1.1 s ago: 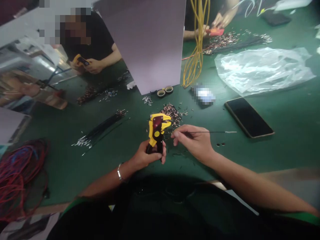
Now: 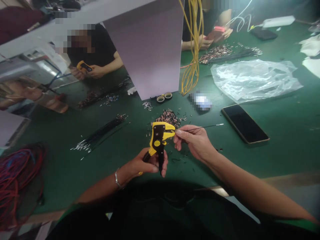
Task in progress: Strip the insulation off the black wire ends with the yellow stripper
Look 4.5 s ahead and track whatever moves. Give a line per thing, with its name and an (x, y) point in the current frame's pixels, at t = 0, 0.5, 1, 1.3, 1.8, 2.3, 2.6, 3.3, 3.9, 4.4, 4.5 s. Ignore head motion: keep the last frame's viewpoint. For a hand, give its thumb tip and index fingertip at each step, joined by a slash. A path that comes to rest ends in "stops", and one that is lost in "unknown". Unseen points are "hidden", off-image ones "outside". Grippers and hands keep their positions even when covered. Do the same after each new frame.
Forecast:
yellow and black wire stripper: (158, 141) (158, 142) (156, 141) (156, 140) (153, 136) (149, 133) (140, 127) (150, 131) stops
thin black wire: (198, 128) (199, 129) (195, 125) (194, 123) (193, 126) (194, 124) (191, 125) (183, 136) (184, 136) (187, 134) (193, 129)
left hand: (159, 172)/(166, 161) (162, 170)/(165, 162) (162, 166)/(163, 160) (162, 163)/(159, 159) (160, 158)/(158, 155) (158, 157)/(158, 149) (155, 149)/(153, 139) (160, 149)/(157, 143) (160, 151)/(159, 144) stops
right hand: (176, 132)/(177, 138) (176, 132)/(177, 137) (179, 128)/(181, 133) (181, 127)/(182, 132) (179, 127)/(179, 131) (181, 124)/(182, 128) (178, 130)/(180, 135) (168, 144)/(172, 149) (169, 144)/(173, 148) (174, 138)/(177, 143) (177, 134)/(180, 138)

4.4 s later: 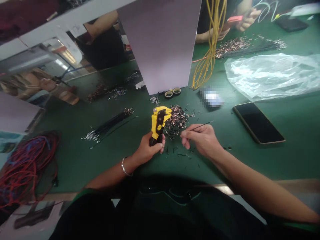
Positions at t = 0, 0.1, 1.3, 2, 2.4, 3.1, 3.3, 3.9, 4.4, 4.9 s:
yellow and black wire stripper: (158, 125) (157, 126) (166, 134) (167, 136) (167, 136) (166, 137) (166, 137) (166, 135) (163, 131) (160, 127)
thin black wire: (195, 129) (202, 124) (214, 127) (210, 132) (210, 133) (208, 136) (207, 136) (205, 136) (205, 131) (208, 125)
left hand: (165, 144)/(164, 139) (166, 145)/(164, 139) (169, 159)/(174, 146) (170, 160)/(174, 148) (172, 159)/(173, 149) (172, 157)/(170, 152) (172, 157)/(170, 152) (172, 154)/(167, 151) (171, 154)/(169, 147) (165, 152)/(167, 142)
right hand: (181, 132)/(184, 137) (185, 128)/(187, 133) (191, 124)/(190, 130) (190, 127)/(187, 134) (190, 128)/(186, 135) (188, 130)/(184, 136) (188, 130)/(184, 137) (187, 130)/(184, 138) (186, 127)/(185, 133) (188, 126)/(188, 130)

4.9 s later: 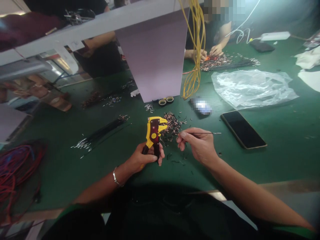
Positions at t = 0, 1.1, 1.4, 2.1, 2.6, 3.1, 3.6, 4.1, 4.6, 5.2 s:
yellow and black wire stripper: (154, 135) (158, 138) (158, 139) (159, 142) (157, 142) (157, 140) (156, 138) (158, 138) (160, 140) (157, 139)
thin black wire: (198, 133) (194, 146) (194, 148) (193, 149) (190, 149) (190, 150) (187, 147) stops
left hand: (159, 159)/(161, 149) (161, 167)/(167, 152) (162, 166)/(167, 153) (164, 166)/(166, 157) (165, 164)/(164, 160) (164, 160)/(159, 158) (165, 161)/(163, 154) (165, 164)/(165, 150) (166, 166)/(167, 152) (164, 157)/(158, 155)
right hand: (180, 133)/(181, 137) (176, 142)/(173, 148) (175, 143)/(172, 149) (174, 145)/(172, 153) (174, 145)/(172, 153) (174, 145)/(172, 153) stops

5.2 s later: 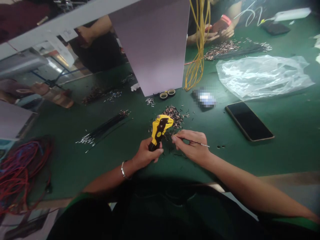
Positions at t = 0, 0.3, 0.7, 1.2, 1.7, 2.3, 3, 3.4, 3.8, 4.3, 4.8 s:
yellow and black wire stripper: (158, 133) (154, 129) (159, 130) (160, 135) (160, 136) (159, 136) (159, 136) (159, 137) (157, 135) (151, 128) (146, 120)
thin black wire: (190, 141) (189, 137) (200, 125) (196, 125) (195, 125) (195, 125) (195, 124) (194, 125) (192, 125) (193, 123) (186, 133)
left hand: (165, 151)/(160, 148) (164, 150)/(162, 144) (159, 159)/(169, 144) (159, 165)/(171, 150) (159, 165)/(169, 152) (161, 164)/(168, 153) (164, 161)/(165, 155) (165, 161)/(164, 155) (166, 156)/(163, 153) (160, 152)/(162, 145) (158, 144)/(156, 133)
right hand: (175, 137)/(174, 144) (176, 134)/(175, 141) (182, 126)/(182, 129) (181, 127)/(183, 131) (181, 125)/(183, 130) (180, 126)/(182, 131) (180, 126)/(182, 130) (180, 125)/(181, 130) (180, 125)/(181, 130) (181, 123)/(182, 127) (171, 137)/(173, 142)

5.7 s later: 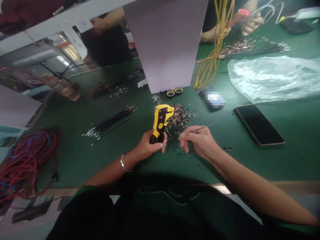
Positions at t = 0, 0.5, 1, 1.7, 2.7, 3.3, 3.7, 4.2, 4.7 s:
yellow and black wire stripper: (161, 123) (164, 126) (165, 127) (168, 133) (167, 137) (166, 130) (164, 125) (156, 117) (161, 122)
thin black wire: (195, 131) (210, 127) (205, 137) (196, 146) (194, 149) (196, 146) (203, 133) (205, 124) (201, 125)
left hand: (167, 145)/(167, 139) (167, 152)/(173, 139) (166, 155)/(175, 140) (172, 158)/(177, 149) (174, 154)/(171, 153) (173, 152)/(169, 147) (169, 152)/(173, 139) (162, 141)/(164, 125) (163, 147)/(169, 132)
right hand: (179, 135)/(182, 140) (190, 122)/(189, 128) (187, 130)/(183, 137) (180, 138)/(179, 147) (179, 141)/(176, 148) (179, 138)/(176, 143) (185, 127)/(185, 132) (189, 120)/(190, 125) (185, 122)/(186, 127)

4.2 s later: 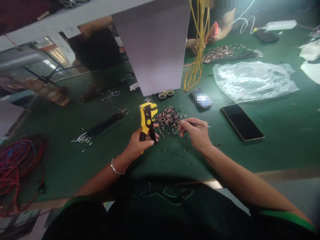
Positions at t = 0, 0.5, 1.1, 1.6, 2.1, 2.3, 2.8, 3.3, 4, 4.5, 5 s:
yellow and black wire stripper: (148, 120) (153, 125) (152, 123) (151, 122) (148, 123) (150, 125) (157, 131) (158, 133) stops
thin black wire: (194, 124) (190, 125) (186, 130) (179, 133) (183, 128) (190, 121) (190, 120) (188, 121) stops
left hand: (155, 143)/(156, 127) (156, 148)/(162, 134) (153, 142)/(161, 132) (151, 141)/(160, 130) (151, 146)/(159, 130) (153, 149)/(160, 131) (157, 154)/(167, 137) (157, 157)/(168, 138) (157, 156)/(167, 139) (159, 155)/(166, 140) (161, 152)/(162, 146)
right hand: (180, 121)/(181, 125) (176, 123)/(178, 128) (171, 130)/(172, 136) (166, 136)/(168, 142) (172, 130)/(175, 134) (181, 122)/(183, 126) (182, 120)/(183, 125) (181, 121)/(181, 124) stops

